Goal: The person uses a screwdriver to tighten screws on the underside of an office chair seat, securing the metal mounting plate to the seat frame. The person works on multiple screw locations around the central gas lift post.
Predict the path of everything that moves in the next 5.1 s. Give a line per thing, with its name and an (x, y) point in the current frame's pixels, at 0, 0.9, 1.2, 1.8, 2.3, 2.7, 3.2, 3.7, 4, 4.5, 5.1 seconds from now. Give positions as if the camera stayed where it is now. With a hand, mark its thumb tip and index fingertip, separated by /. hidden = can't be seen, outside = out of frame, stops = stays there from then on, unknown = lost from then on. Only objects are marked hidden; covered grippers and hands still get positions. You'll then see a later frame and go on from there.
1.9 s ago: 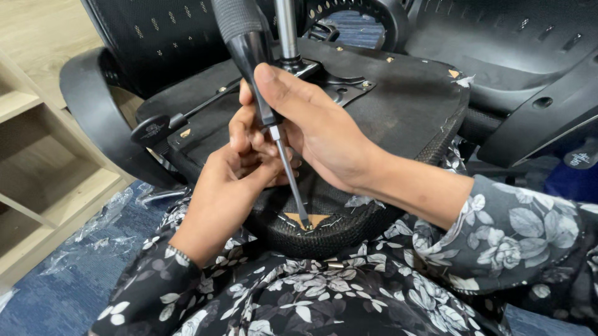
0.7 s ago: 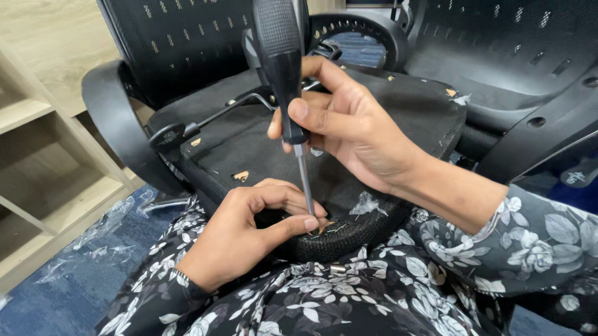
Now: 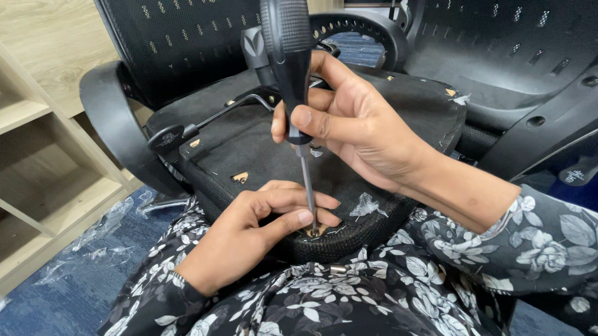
black-handled screwdriver: (296, 114) (293, 119) (304, 119) (296, 127) (297, 128) (312, 124) (300, 123) (310, 123) (305, 121) (317, 113) (304, 112)
left hand: (312, 216)/(335, 213) (314, 217)/(333, 214) (313, 221)/(318, 224) (313, 234)/(323, 223) (317, 237)/(326, 222) (321, 239)/(332, 220) (322, 235)/(315, 229) (319, 236)/(309, 231) (319, 233)/(331, 219) (317, 231)/(338, 216) (318, 234)/(326, 214)
right hand: (300, 116)/(282, 74) (306, 119)/(276, 74) (306, 123)/(267, 82) (309, 138)/(275, 93) (316, 128)/(282, 93) (313, 119)/(275, 91) (305, 126)/(295, 93) (303, 125)/(278, 96) (320, 107)/(292, 73) (298, 133)/(280, 74) (296, 124)/(266, 89)

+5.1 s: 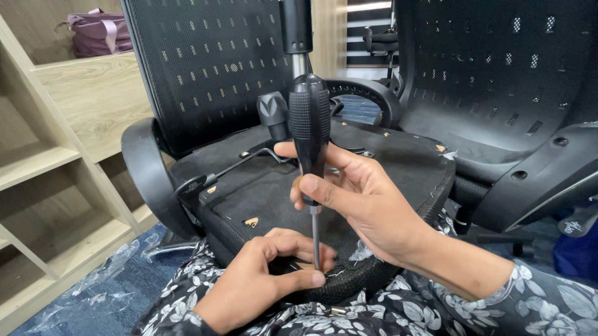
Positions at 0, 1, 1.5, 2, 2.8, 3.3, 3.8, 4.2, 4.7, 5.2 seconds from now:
black-handled screwdriver: (312, 174) (301, 186) (309, 184) (310, 184) (306, 179) (315, 176) (316, 179) (313, 178) (308, 184) (305, 183)
left hand: (322, 280)/(329, 261) (319, 278)/(309, 279) (323, 280)/(315, 276) (324, 282)/(319, 276) (326, 284)/(320, 280) (328, 279)/(324, 270) (325, 282)/(326, 273) (328, 284)/(333, 267) (321, 281)/(323, 275) (324, 285)/(326, 272)
right hand: (306, 184)/(282, 154) (313, 183)/(303, 117) (311, 181)/(298, 133) (312, 180)/(296, 137) (306, 176)/(296, 135) (305, 177)/(300, 136) (328, 171)/(315, 129) (312, 180)/(301, 148) (301, 201)/(293, 146) (304, 194)/(302, 151)

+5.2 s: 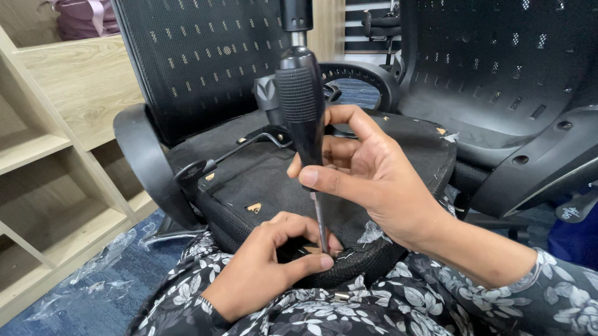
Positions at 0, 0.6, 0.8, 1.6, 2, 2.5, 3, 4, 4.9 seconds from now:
black-handled screwdriver: (311, 161) (321, 160) (319, 159) (327, 158) (323, 159) (324, 154) (336, 158) (339, 158) (380, 151)
left hand: (329, 264)/(331, 251) (332, 261)/(320, 259) (331, 263)/(334, 250) (328, 262)/(339, 249) (329, 261)/(327, 253) (324, 256)/(334, 245) (331, 265)/(331, 255) (321, 247)/(323, 244) (304, 203)/(300, 207)
right hand: (311, 171)/(307, 128) (311, 170)/(298, 126) (320, 162)/(309, 113) (329, 148)/(299, 114) (319, 156)/(316, 117) (334, 136)/(301, 110) (326, 140)/(310, 118) (336, 160)/(326, 155) (374, 153)/(373, 149)

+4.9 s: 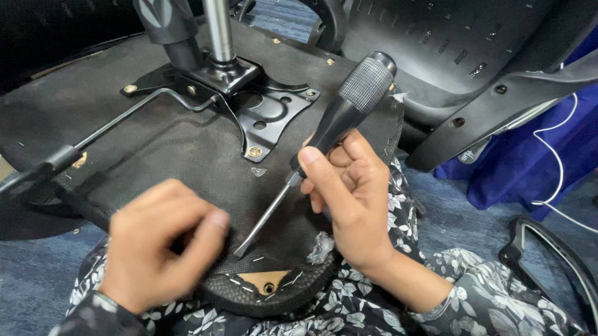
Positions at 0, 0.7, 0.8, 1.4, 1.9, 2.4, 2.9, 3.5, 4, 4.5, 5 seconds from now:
black-handled screwdriver: (318, 147) (264, 170) (253, 162) (225, 154) (216, 182) (195, 215) (189, 224) (131, 244) (115, 255) (124, 252) (158, 238)
left hand: (220, 217)/(214, 221) (149, 177)/(154, 203) (150, 181)/(153, 210) (225, 223)/(248, 205) (222, 272)/(255, 246) (201, 303)/(223, 286) (208, 300)/(196, 296) (190, 316)/(187, 285) outside/(197, 316) outside/(205, 310) (217, 331)/(209, 310)
right hand: (311, 153)/(308, 141) (256, 185)/(254, 178) (252, 166)/(244, 169) (230, 150)/(213, 141) (229, 181)/(213, 167) (210, 223)/(175, 175) (162, 259)/(118, 165) (142, 283)/(98, 201) (153, 265)/(91, 182) (144, 249)/(92, 157) (151, 259)/(123, 133)

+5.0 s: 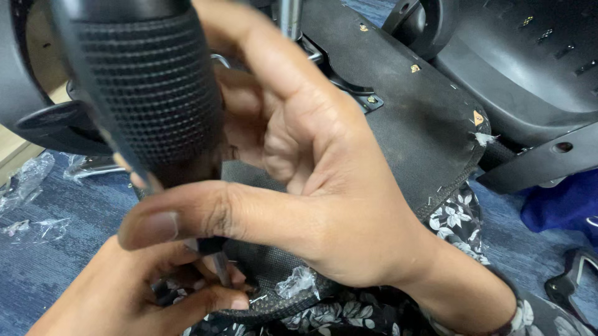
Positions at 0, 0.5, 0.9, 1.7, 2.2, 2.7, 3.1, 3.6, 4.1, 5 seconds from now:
black-handled screwdriver: (185, 182) (170, 175) (162, 182) (228, 118) (139, 53) (113, 59) (124, 59) (140, 58) (145, 88) (145, 95)
left hand: (233, 297)/(230, 272) (227, 304)/(234, 276) (236, 310)/(224, 284) (208, 258)/(215, 227) (151, 163)/(163, 142) (150, 159)/(164, 142) (158, 171)/(173, 152) (171, 168)/(182, 161) (168, 187)/(182, 175) (167, 184)/(191, 172)
right hand: (170, 206)/(173, 39) (153, 182)/(148, 47) (168, 210)/(150, 100) (248, 81)/(230, 46) (132, 0)/(127, 8) (100, 15)/(95, 6) (113, 8)/outside (122, 42)/(112, 35) (134, 73)/(127, 23) (126, 89)/(144, 5)

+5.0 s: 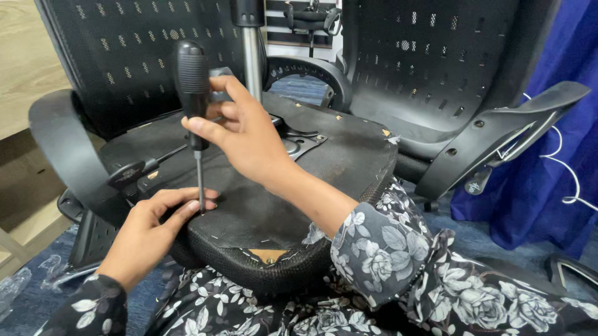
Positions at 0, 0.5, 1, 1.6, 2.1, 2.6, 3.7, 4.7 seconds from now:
black-handled screwdriver: (196, 129) (200, 123) (199, 124) (204, 133) (194, 136) (184, 133) stops
left hand: (196, 205)/(211, 197) (201, 204)/(206, 199) (207, 205)/(203, 200) (206, 204)/(207, 198) (213, 206)/(198, 208) (201, 207)/(214, 195) (194, 201)/(205, 191) (207, 203)/(199, 198)
right hand: (191, 123)/(197, 87) (194, 120)/(209, 78) (178, 118)/(189, 99) (168, 94)/(189, 78) (167, 94)/(177, 44) (174, 91)/(167, 33) (161, 99)/(178, 30) (155, 59)/(151, 36)

